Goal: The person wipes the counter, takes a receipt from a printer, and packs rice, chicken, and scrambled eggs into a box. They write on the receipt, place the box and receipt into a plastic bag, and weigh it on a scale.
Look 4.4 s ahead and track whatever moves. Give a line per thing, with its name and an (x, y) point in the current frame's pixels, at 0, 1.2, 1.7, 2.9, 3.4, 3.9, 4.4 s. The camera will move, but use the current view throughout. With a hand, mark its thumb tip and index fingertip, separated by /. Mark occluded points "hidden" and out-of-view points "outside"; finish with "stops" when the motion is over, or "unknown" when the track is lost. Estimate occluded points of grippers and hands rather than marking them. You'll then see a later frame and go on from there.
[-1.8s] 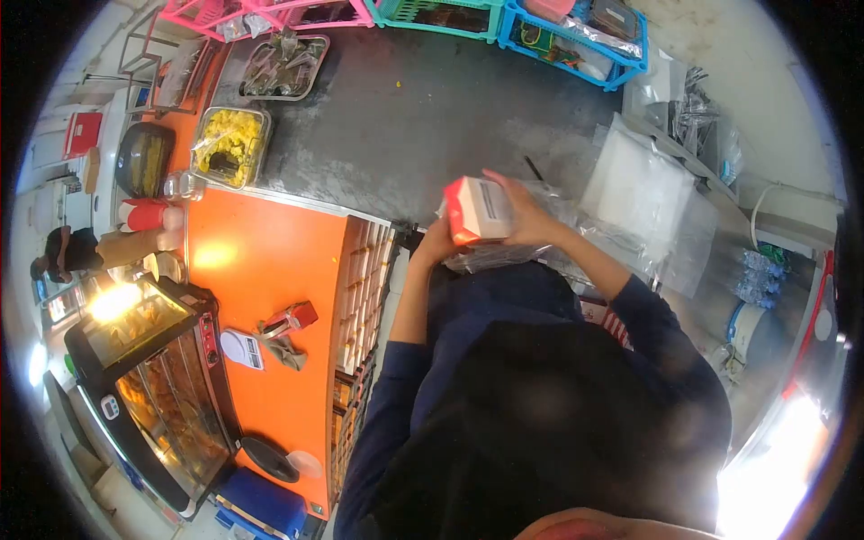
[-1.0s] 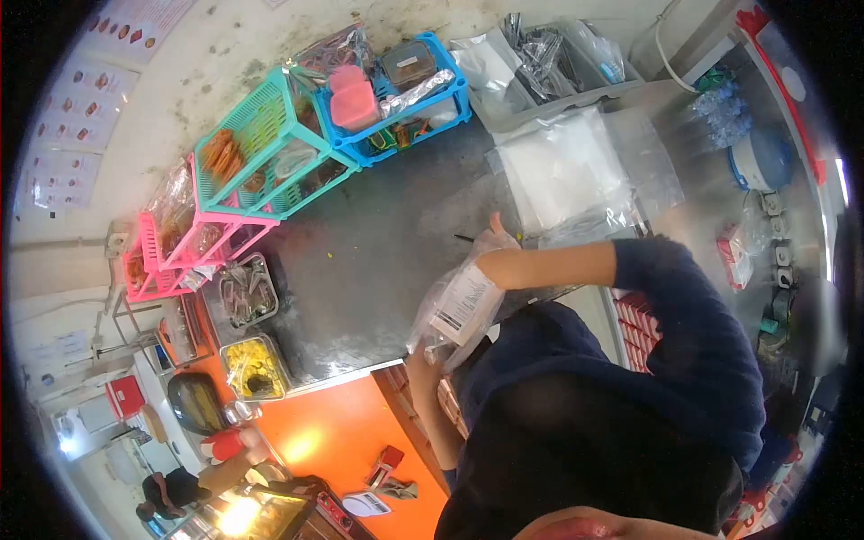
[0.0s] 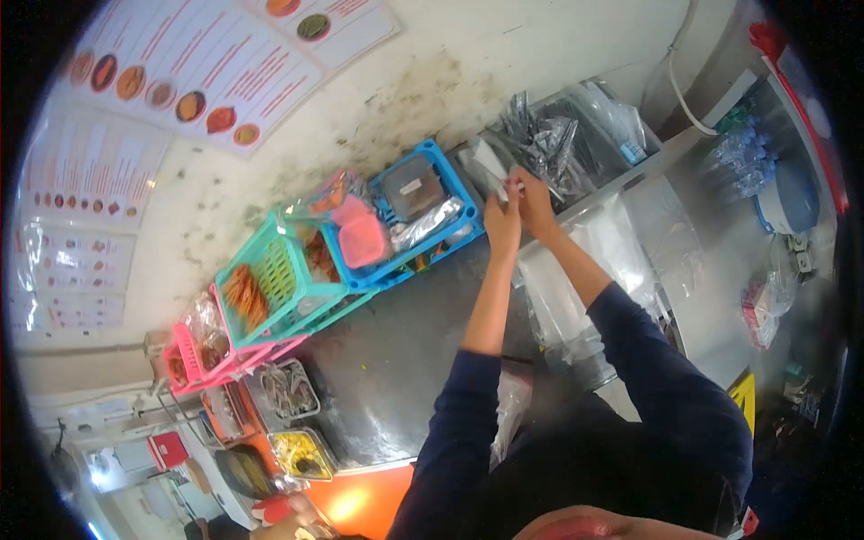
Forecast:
red and white food box: (514, 391) (514, 391) (514, 391) (514, 391) (493, 417) (484, 422) (463, 465)
clear plastic bag: (512, 406) (512, 406) (512, 406) (477, 414) (489, 425) (489, 429) (472, 444)
thin white napkin: (489, 165) (516, 150) (518, 151) (468, 445) hidden hidden hidden
left hand: (511, 190)/(503, 193) (524, 168)/(517, 173) (506, 156)/(502, 167) (454, 473)/(437, 461) (466, 488)/(439, 475) (463, 487)/(434, 473) (433, 521)/(407, 499)
right hand: (506, 186)/(511, 181) (525, 182)/(530, 169) (548, 164)/(551, 154) (479, 438)/(474, 438) (502, 428)/(471, 424) (495, 432)/(460, 435) (519, 453)/(510, 451)

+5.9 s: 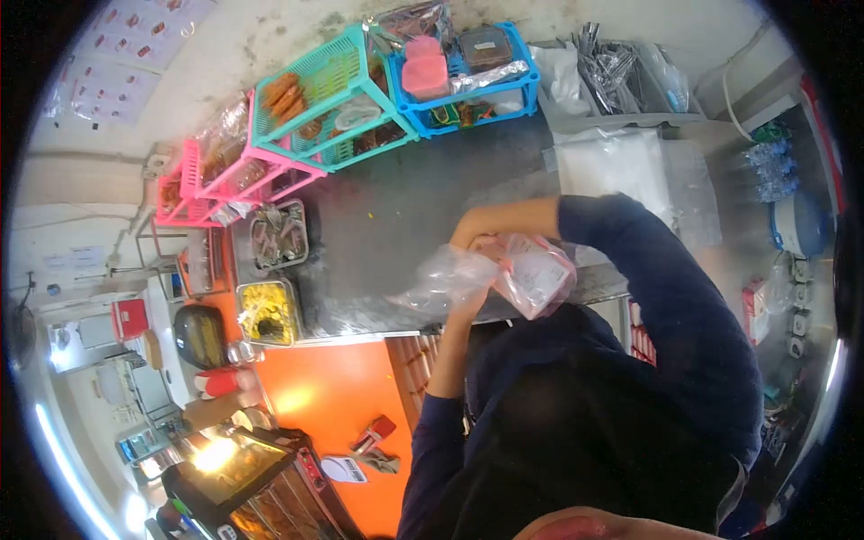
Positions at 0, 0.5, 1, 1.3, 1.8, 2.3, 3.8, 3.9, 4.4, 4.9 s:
red and white food box: (533, 273) (474, 244) (473, 247) (474, 248) (473, 249) (475, 248) (470, 232) (469, 231) (465, 235) (463, 236)
clear plastic bag: (493, 274) (466, 246) (462, 248) (463, 248) (457, 250) (461, 249) (454, 239) stops
left hand: (505, 267)/(506, 253) (477, 247)/(470, 244) (470, 243)/(460, 243) (470, 245)/(458, 244) (463, 243)/(447, 244) (468, 242)/(461, 243) (464, 235)/(459, 237) (464, 236)/(458, 236) (466, 238)/(460, 233) (469, 240)/(462, 237)
right hand: (455, 251)/(458, 253) (513, 290)/(503, 297) (560, 75)/(552, 64) (561, 93)/(561, 87) (562, 93)/(563, 94) (563, 95)/(569, 93) (474, 244)/(469, 223) (479, 244)/(474, 222) (474, 234)/(484, 213) (472, 230)/(485, 210)

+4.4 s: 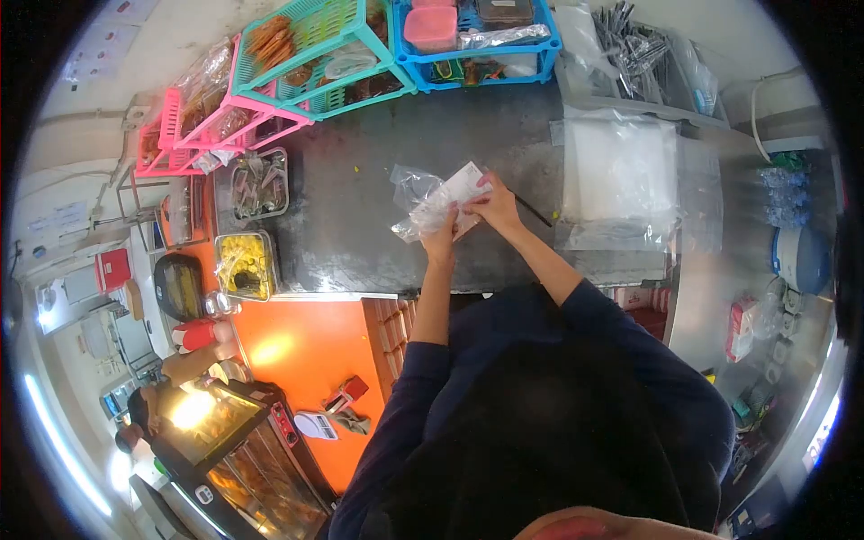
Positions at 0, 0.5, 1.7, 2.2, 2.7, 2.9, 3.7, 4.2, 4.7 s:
red and white food box: (455, 201) (453, 202) (446, 220) (535, 227) hidden hidden hidden hidden hidden
clear plastic bag: (439, 202) (438, 203) (440, 225) (515, 224) hidden hidden hidden hidden hidden
red tape dispenser: (346, 394) (346, 394) (346, 394) (346, 394) (346, 394) (346, 394) (335, 396) (463, 176) (516, 118)
gray-green wiping cloth: (351, 421) (351, 421) (351, 421) (351, 421) (351, 421) (351, 421) (336, 414) (328, 423) (304, 358)
left hand: (456, 205)/(450, 199) (459, 208)/(451, 203) (441, 241)/(424, 224) (489, 247)/(487, 226) (450, 270)/(460, 259) (364, 323)/(362, 313) (349, 413)/(336, 420) (315, 425)/(318, 421) (306, 362)/(304, 365)
right hand: (465, 202)/(479, 180) (463, 198)/(480, 178) (470, 177)/(466, 166) (525, 232)/(530, 213) (723, 278)/(729, 275) (722, 223)/(728, 219) (351, 399)/(337, 381) (456, 197)/(475, 191) (410, 190)/(409, 178)

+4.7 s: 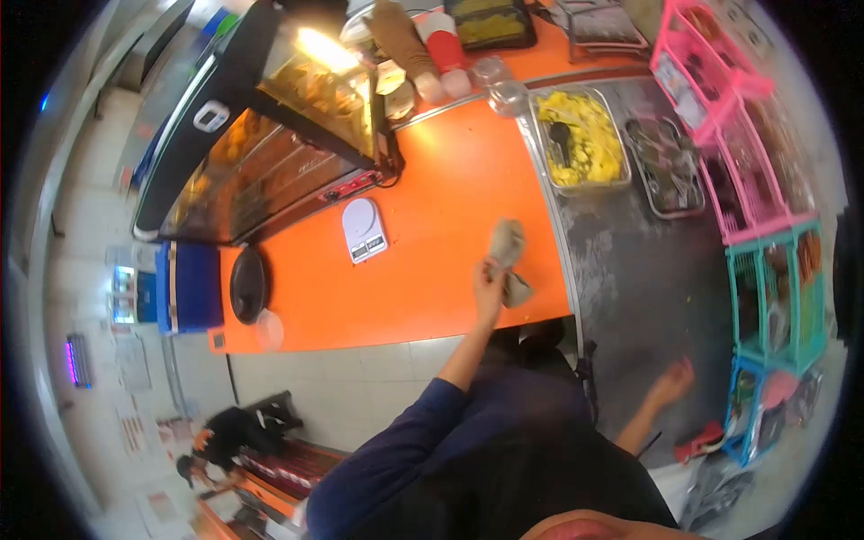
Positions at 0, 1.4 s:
gray-green wiping cloth: (506, 261) (478, 170)
left hand: (501, 264)/(495, 261) (378, 215)/(347, 206)
right hand: (678, 372)/(684, 366) (507, 183)/(495, 179)

